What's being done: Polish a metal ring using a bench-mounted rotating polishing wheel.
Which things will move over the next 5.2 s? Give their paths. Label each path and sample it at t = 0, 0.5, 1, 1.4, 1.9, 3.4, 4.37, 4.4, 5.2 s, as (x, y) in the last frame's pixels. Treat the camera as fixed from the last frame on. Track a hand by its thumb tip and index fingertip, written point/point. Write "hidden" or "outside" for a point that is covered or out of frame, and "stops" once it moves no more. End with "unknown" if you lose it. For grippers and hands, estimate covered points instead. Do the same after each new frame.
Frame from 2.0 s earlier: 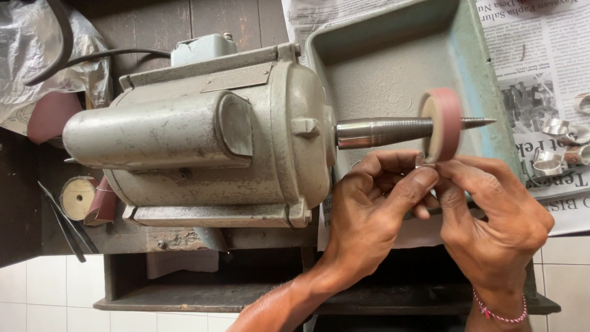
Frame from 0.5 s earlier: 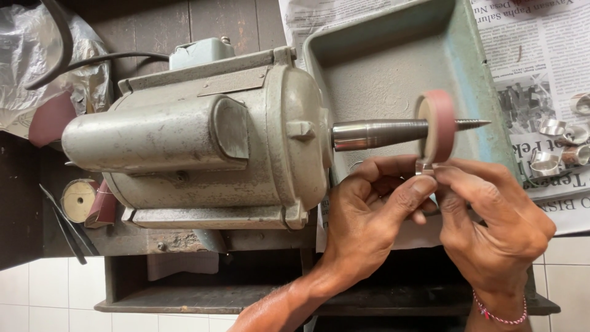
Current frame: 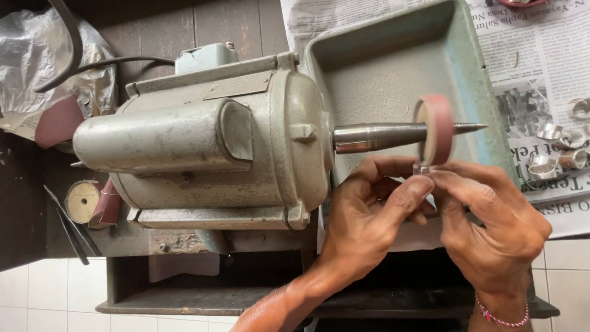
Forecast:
wide silver ring: (421, 170) (421, 171) (419, 167) (420, 170) (427, 181) (417, 169) (411, 163) (411, 163) (428, 181)
left hand: (424, 180)/(422, 169) (425, 185)/(421, 166) (422, 180)/(420, 167) (422, 184)/(419, 166) (433, 203)/(424, 176) (424, 185)/(416, 166) (420, 174)/(420, 164) (420, 173)/(419, 165) (434, 199)/(424, 177)
right hand: (445, 174)/(432, 174) (445, 174)/(434, 174) (445, 166)/(432, 172) (443, 171)/(434, 172) (443, 187)/(437, 184) (444, 172)/(431, 174) (443, 169)/(431, 165) (443, 169)/(431, 165) (448, 187)/(442, 185)

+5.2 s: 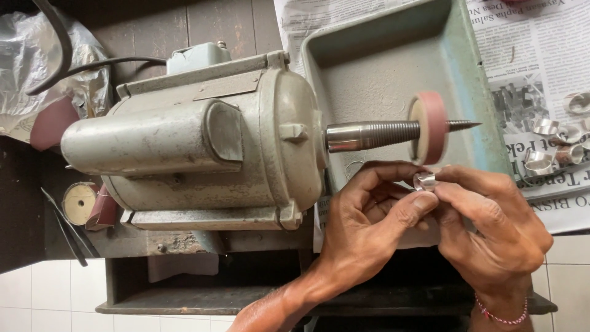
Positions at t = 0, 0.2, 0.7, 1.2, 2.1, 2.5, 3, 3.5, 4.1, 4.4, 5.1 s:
wide silver ring: (424, 181) (424, 176) (417, 167) (417, 165) (415, 165) (415, 163) (418, 172) (418, 169) (424, 174) (444, 193) (431, 197)
left hand: (429, 199)/(420, 176) (428, 194)/(422, 175) (421, 177)/(426, 163) (422, 175)/(424, 163) (412, 175)/(420, 163) (412, 172)/(420, 163) (417, 185)/(420, 163) (419, 180)/(424, 167) (424, 190)/(424, 174) (444, 219)/(438, 189) (436, 209)/(429, 189)
right hand: (444, 186)/(438, 185) (444, 181)/(437, 180) (443, 168)/(434, 169) (438, 165)/(434, 165) (431, 169)/(433, 166) (433, 165)/(433, 165) (433, 175)/(431, 175) (439, 170)/(432, 171) (443, 176)/(439, 176) (456, 201)/(451, 199) (440, 205)/(436, 207)

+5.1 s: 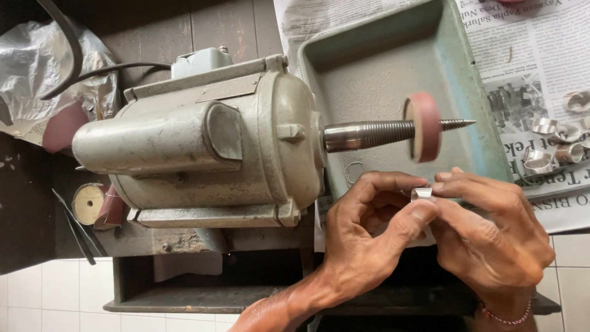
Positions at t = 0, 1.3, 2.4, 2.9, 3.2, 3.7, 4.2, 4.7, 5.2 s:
wide silver ring: (422, 195) (419, 177) (413, 167) (410, 163) (415, 173) (416, 180) (412, 182) (406, 179) (408, 184)
left hand: (427, 206)/(420, 187) (419, 194)/(418, 176) (411, 178)/(415, 167) (409, 177)/(408, 167) (419, 193)/(412, 169) (415, 196)/(410, 172) (415, 196)/(407, 170) (413, 193)/(405, 166) (409, 190)/(405, 170)
right hand: (431, 202)/(428, 204) (442, 182)/(429, 182) (432, 168)/(429, 170) (432, 165)/(427, 168) (431, 175)/(424, 176) (432, 179)/(429, 180) (431, 182)/(427, 178) (439, 189)/(439, 178) (428, 195)/(436, 185)

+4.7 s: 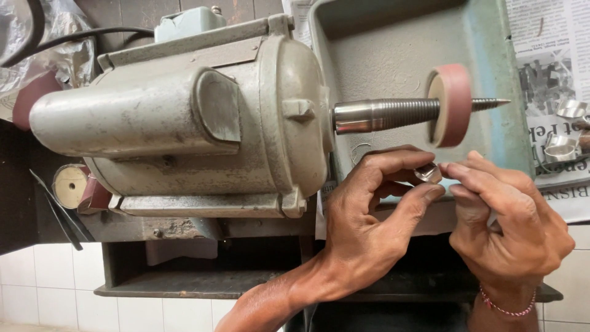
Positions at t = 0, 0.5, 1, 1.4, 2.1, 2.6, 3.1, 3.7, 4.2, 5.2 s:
wide silver ring: (428, 172) (429, 178) (442, 177) (439, 170) (418, 156) (415, 146) (415, 142) (414, 142) (419, 149) (417, 143)
left hand: (435, 189)/(427, 157) (432, 185)/(429, 163) (435, 189)/(438, 168) (428, 183)/(426, 157) (408, 167)/(409, 148) (408, 157)/(407, 141) (411, 151)/(409, 142) (417, 150)/(407, 143) (416, 160)/(409, 145) (416, 154)/(408, 146)
right hand: (464, 185)/(462, 171) (450, 190)/(459, 179) (467, 174)/(465, 178) (454, 170)/(458, 169) (439, 159)/(438, 155) (435, 154)/(430, 153) stops

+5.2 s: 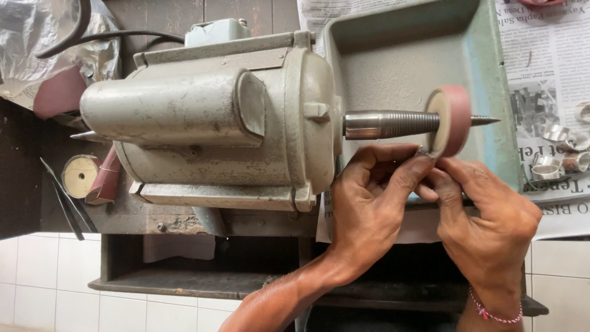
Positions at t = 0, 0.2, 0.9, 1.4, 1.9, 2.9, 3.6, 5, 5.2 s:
wide silver ring: (424, 152) (424, 152) (427, 152) (446, 185) (442, 180) (432, 158) (438, 178) (442, 179) (437, 176)
left hand: (424, 161)/(416, 154) (424, 160)/(416, 153) (427, 160)/(419, 153) (438, 193)/(433, 173) (437, 190)/(433, 171) (431, 166)/(424, 159) (437, 192)/(434, 169) (435, 189)/(437, 171) (433, 187)/(431, 173)
right hand: (442, 165)/(436, 160) (442, 165)/(435, 160) (444, 165)/(438, 158) (461, 190)/(456, 182) (453, 180)/(451, 180) (451, 167)/(445, 163) (453, 179)/(455, 177) (459, 180)/(459, 180) (456, 176)/(454, 178)

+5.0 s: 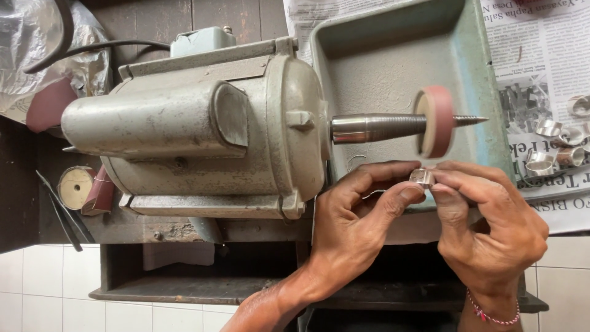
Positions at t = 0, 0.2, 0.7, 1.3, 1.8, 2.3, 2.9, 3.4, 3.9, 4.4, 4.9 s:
wide silver ring: (422, 178) (418, 175) (411, 164) (409, 157) (409, 156) (413, 172) (412, 164) (411, 161) (410, 159) (414, 160) (419, 173)
left hand: (414, 188)/(417, 170) (412, 187)/(411, 172) (405, 174)/(403, 166) (407, 167)/(405, 162) (408, 162)/(404, 159) (408, 186)/(406, 172) (407, 176)/(404, 162) (410, 169)/(401, 164) (411, 166)/(401, 163) (412, 167)/(405, 164) (413, 184)/(409, 177)
right hand: (439, 178)/(440, 177) (437, 174)/(435, 176) (431, 170)/(428, 166) (431, 164)/(425, 164) (430, 163)/(428, 165) (431, 171)/(426, 169) (423, 172)/(423, 167) (425, 167)/(423, 167) (426, 167)/(424, 167) (426, 167)/(427, 167) (432, 178)/(435, 174)

